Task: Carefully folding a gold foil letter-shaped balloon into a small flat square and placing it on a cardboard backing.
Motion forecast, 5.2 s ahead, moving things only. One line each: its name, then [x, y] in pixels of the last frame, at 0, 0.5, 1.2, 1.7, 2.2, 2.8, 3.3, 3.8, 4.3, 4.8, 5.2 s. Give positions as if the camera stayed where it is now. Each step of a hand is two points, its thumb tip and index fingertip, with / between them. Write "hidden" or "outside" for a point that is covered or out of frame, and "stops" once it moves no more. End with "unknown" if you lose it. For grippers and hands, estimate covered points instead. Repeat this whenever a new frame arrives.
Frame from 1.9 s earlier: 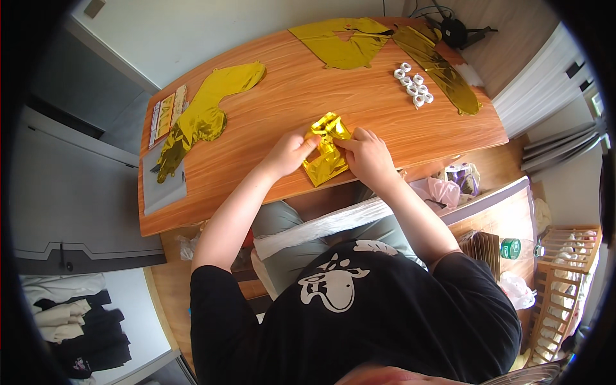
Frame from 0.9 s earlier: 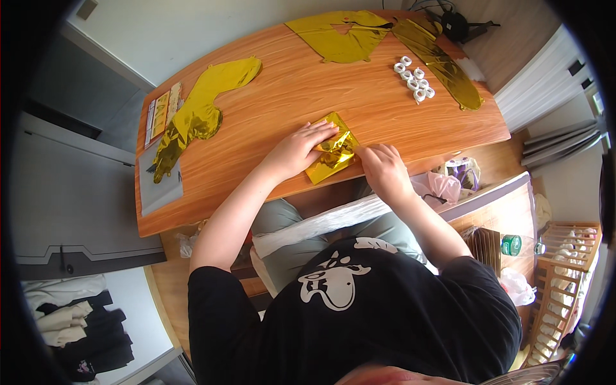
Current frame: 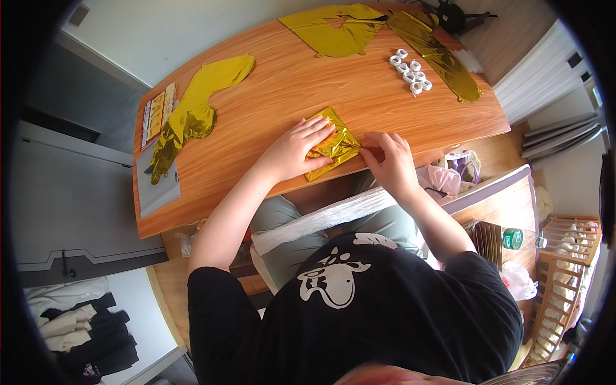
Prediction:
folded gold foil balloon: [332, 144] [331, 145] [330, 145] [322, 148] [318, 145] [317, 142] [318, 142] [323, 137] [320, 140] [315, 143] [313, 144]
left hand: [329, 161]/[334, 125] [329, 162]/[334, 125] [324, 153]/[334, 127] [310, 131]/[322, 110] [280, 143]/[283, 125] [300, 144]/[289, 137] [300, 133]/[285, 118] [303, 127]/[294, 109] [303, 134]/[291, 109] [294, 151]/[281, 129] [294, 150]/[291, 132]
right hand: [367, 151]/[368, 138] [367, 162]/[364, 149] [359, 155]/[351, 143] [350, 158]/[340, 153] [344, 153]/[337, 149] [336, 156]/[319, 142] [327, 137]/[325, 128] [333, 110]/[334, 119] [329, 145]/[317, 131] [325, 145]/[315, 136] [321, 147]/[313, 141]

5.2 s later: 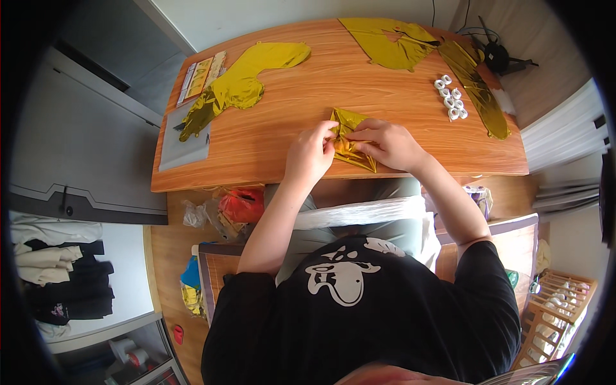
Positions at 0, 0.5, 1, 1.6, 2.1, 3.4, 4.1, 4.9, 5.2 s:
left hand: [331, 142]/[333, 125] [331, 155]/[328, 135] [321, 171]/[322, 159] [334, 179]/[325, 156] [332, 173]/[326, 151] [343, 180]/[339, 159] [282, 126]/[281, 117] [226, 73]/[213, 72] [227, 71]/[213, 72]
right hand: [359, 145]/[352, 138] [348, 141]/[338, 131] [354, 145]/[334, 139] [353, 145]/[335, 139] [349, 145]/[340, 136] [350, 176]/[349, 148] [356, 182]/[347, 162] stops

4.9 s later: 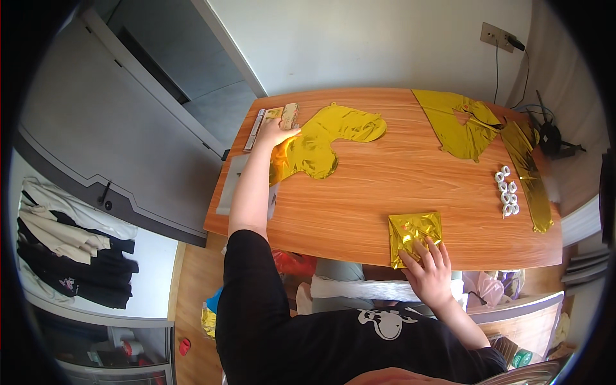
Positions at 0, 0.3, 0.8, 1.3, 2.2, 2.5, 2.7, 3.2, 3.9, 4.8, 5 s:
folded gold foil balloon: [416, 238] [416, 238] [414, 238] [427, 251] [508, 280] [505, 288] [499, 283] [431, 216] [430, 220] [430, 224] [431, 225]
cardboard backing card: [268, 125] [269, 124] [270, 125] [281, 86] [424, 221] stops
white ribbon roll: [507, 209] [507, 209] [507, 209] [507, 209] [507, 209] [502, 209] [457, 218] hidden hidden hidden hidden
left hand: [295, 127]/[281, 122] [296, 126]/[281, 122] [294, 122]/[290, 120] [268, 91]/[258, 83] [485, 222]/[488, 213] [495, 212]/[494, 206] [449, 225]/[449, 215] [401, 246]/[404, 204] [408, 241]/[411, 214] [417, 246]/[429, 210] [415, 250]/[429, 211]
right hand: [406, 269]/[403, 253] [405, 271]/[403, 254] [405, 271]/[403, 254] [430, 278]/[420, 269] [519, 284]/[512, 276] [518, 289]/[512, 280] [513, 281]/[513, 269] [442, 206]/[442, 199] [442, 208]/[452, 194] [435, 233]/[443, 198] [440, 246]/[443, 198]

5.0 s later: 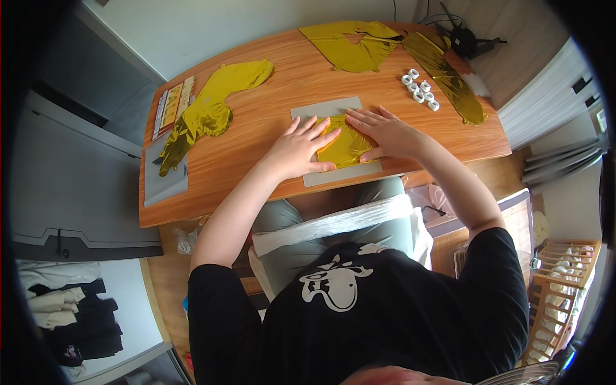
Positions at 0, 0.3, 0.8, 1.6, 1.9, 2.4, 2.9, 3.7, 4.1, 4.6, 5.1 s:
folded gold foil balloon: [344, 141] [345, 141] [334, 149] [333, 147] [334, 149] [332, 147] [331, 146] [332, 145] [333, 144] [328, 139] hidden
clear plastic bag: [166, 176] [166, 176] [166, 176] [166, 176] [166, 176] [166, 176] [166, 176] [166, 176] [166, 176] [165, 172] [154, 167]
left hand: [334, 171]/[338, 130] [328, 171]/[336, 131] [328, 173]/[328, 124] [316, 172]/[310, 115] [315, 127]/[315, 118] [312, 119]/[313, 122] [312, 118]/[308, 124] [307, 120]/[301, 117] [321, 154]/[308, 118] [156, 178]/[150, 179] [144, 177]/[139, 175]

